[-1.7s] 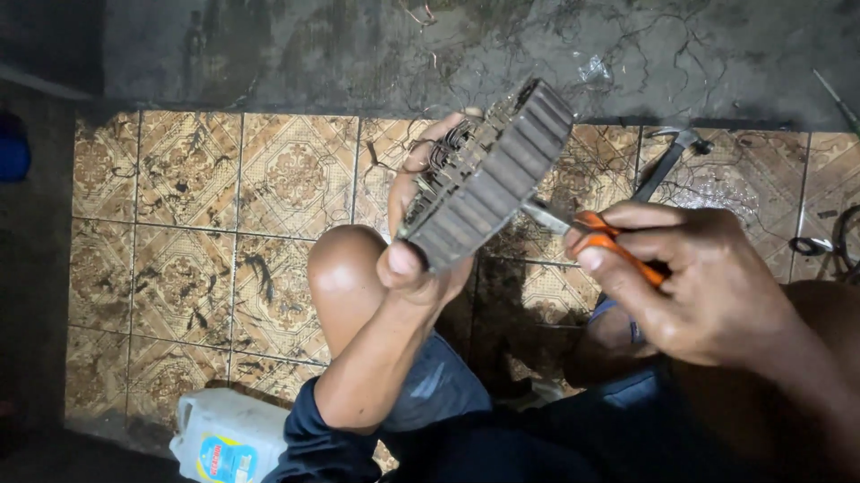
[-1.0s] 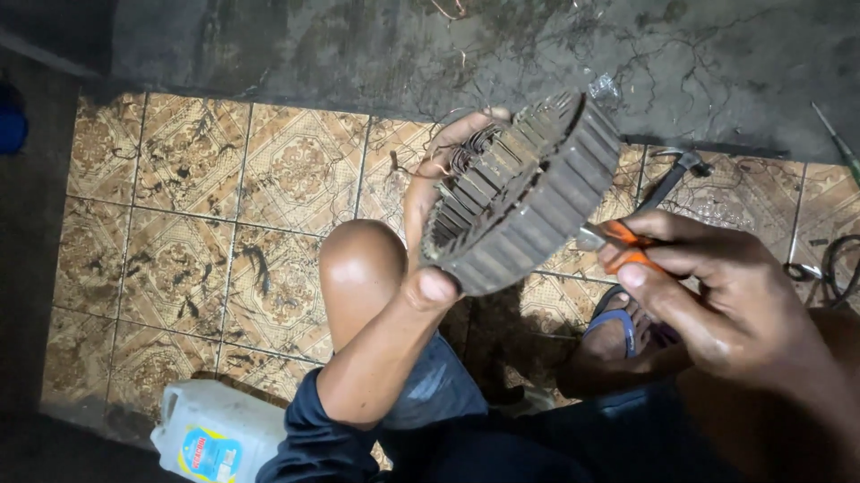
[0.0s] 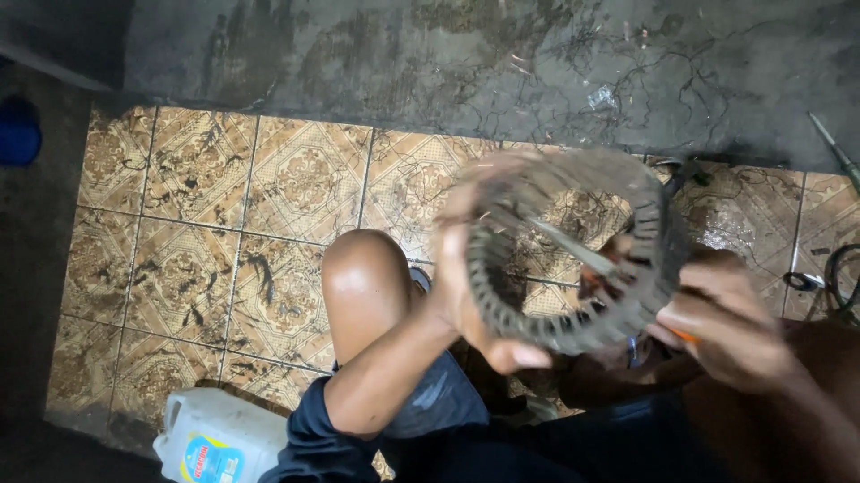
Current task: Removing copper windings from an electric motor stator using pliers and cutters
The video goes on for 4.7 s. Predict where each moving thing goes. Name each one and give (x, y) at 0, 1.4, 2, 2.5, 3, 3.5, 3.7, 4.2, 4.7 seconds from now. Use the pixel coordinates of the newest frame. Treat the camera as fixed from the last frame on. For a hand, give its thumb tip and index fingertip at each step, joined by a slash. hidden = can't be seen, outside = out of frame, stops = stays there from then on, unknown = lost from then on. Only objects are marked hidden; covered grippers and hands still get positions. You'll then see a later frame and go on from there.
gray ring-shaped motor stator: (574, 251) (499, 187) (513, 179) (530, 196) (543, 208) (521, 194) (503, 194) (509, 189) (512, 179)
orange-handled needle-nose pliers: (629, 284) (597, 257) (594, 244) (602, 255) (615, 255) (618, 249) (642, 265) (623, 257) (621, 250)
left hand: (545, 344)/(536, 178) (426, 269)/(483, 119) (450, 268)/(465, 154) (450, 280)/(486, 152) (466, 287)/(503, 149) (422, 244)/(494, 157) (409, 256)/(464, 193) (429, 261)/(485, 132) (436, 245)/(487, 129)
right hand: (662, 314)/(623, 286) (629, 287)/(602, 265) (615, 264)/(599, 268) (612, 284)/(628, 271) (618, 287)/(650, 262) (640, 280)/(634, 277) (670, 295)/(648, 298) (643, 281)/(616, 283) (634, 272)/(614, 274)

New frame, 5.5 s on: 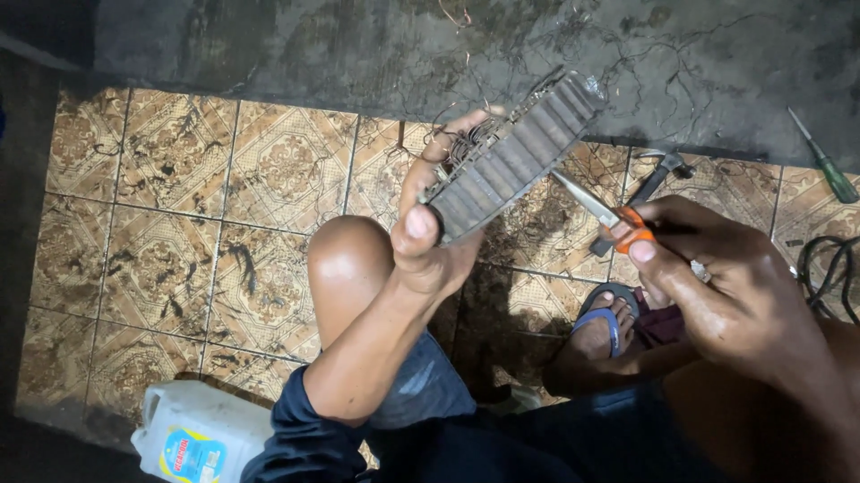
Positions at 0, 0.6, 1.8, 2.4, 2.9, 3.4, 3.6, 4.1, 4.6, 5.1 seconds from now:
gray ring-shaped motor stator: (511, 157) (498, 162) (527, 190) (469, 139) (485, 148) (497, 155) (509, 163) (482, 152) (464, 147) (480, 157)
orange-handled needle-nose pliers: (625, 228) (613, 239) (597, 249) (643, 225) (617, 230) (613, 224) (609, 225) (621, 240) (644, 223) (608, 232)
left hand: (431, 222)/(476, 123) (415, 223)/(475, 116) (457, 258)/(486, 125) (404, 179)/(476, 107) (403, 194)/(496, 114) (434, 212)/(470, 136) (452, 219)/(474, 128) (402, 193)/(496, 114) (392, 192)/(475, 107) (410, 210)/(477, 127)
right hand: (637, 260)/(627, 265) (625, 265)/(607, 262) (616, 263)/(590, 270) (672, 257)/(653, 263) (633, 250)/(623, 269) (616, 247)/(605, 242) (613, 250)/(603, 237) (642, 271)/(623, 279) (668, 254)/(642, 246) (616, 247)/(605, 243)

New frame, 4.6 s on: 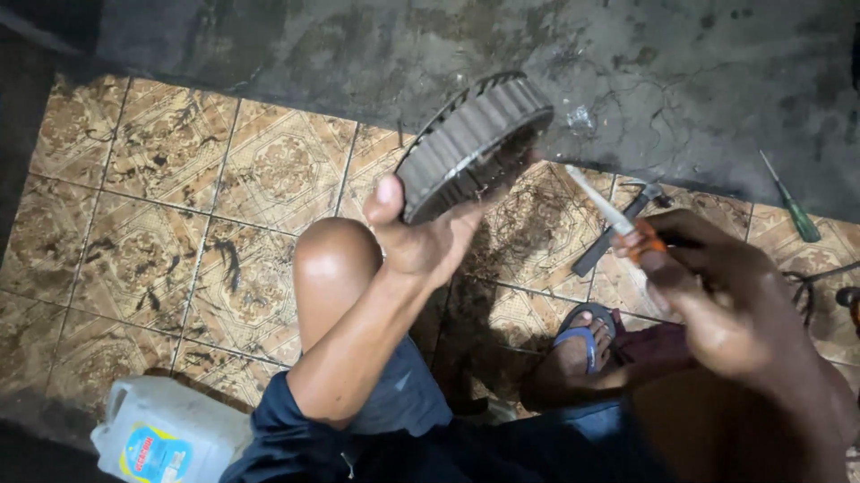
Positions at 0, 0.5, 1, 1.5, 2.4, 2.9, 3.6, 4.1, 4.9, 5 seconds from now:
gray ring-shaped motor stator: (473, 148) (490, 159) (520, 197) (525, 199) (508, 186) (472, 147) (508, 171) (481, 150) (526, 177) (528, 185)
orange-handled needle-nose pliers: (636, 237) (601, 244) (594, 254) (605, 255) (615, 260) (608, 269) (597, 253) (603, 269) (614, 253) (617, 256)
left hand: (399, 186)/(485, 110) (416, 206)/(487, 129) (469, 257)/(489, 133) (472, 265)/(493, 134) (430, 236)/(470, 143) (370, 175)/(486, 105) (431, 229)/(467, 137) (379, 192)/(503, 110) (468, 233)/(489, 135) (475, 235)/(490, 135)
right hand: (657, 268)/(633, 259) (609, 258)/(598, 254) (604, 275)/(586, 280) (612, 277)/(603, 286) (625, 285)/(613, 283) (638, 279)/(589, 284) (601, 272)/(584, 284) (634, 290)/(596, 276) (611, 270)/(604, 258) (611, 270)/(607, 261)

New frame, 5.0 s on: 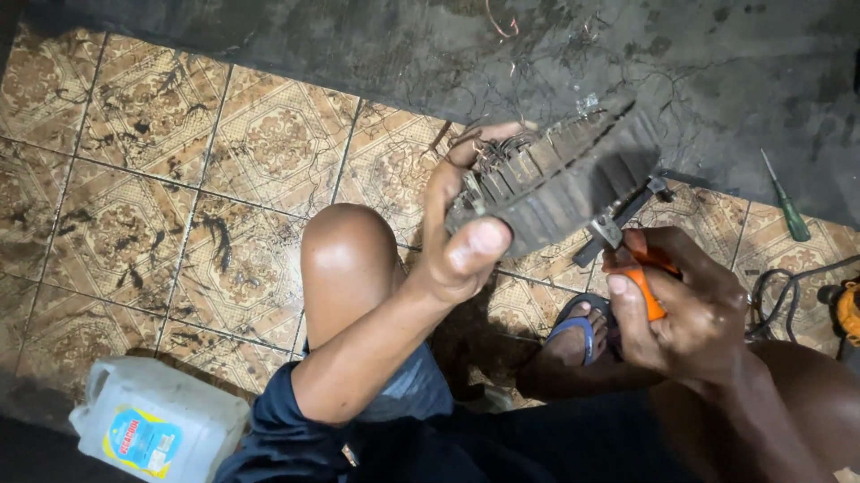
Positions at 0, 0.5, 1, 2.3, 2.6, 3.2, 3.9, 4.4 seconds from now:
gray ring-shaped motor stator: (556, 181) (516, 149) (556, 177) (553, 167) (540, 158) (543, 152) (531, 154) (510, 140)
orange-handled needle-nose pliers: (626, 258) (608, 256) (614, 261) (588, 250) (574, 242) (572, 238) (575, 245) (558, 241)
left hand: (500, 231)/(515, 127) (425, 207)/(525, 116) (494, 235)/(524, 123) (481, 218)/(519, 127) (452, 206)/(522, 120) (466, 199)/(502, 122) (454, 189)/(517, 122) (432, 190)/(523, 104)
right hand: (619, 272)/(616, 263) (617, 279)/(597, 300) (612, 280)/(600, 276) (608, 265)/(581, 276) (611, 248)/(566, 252) (573, 260)/(558, 252) (598, 252)/(557, 271) (586, 247)/(537, 241)

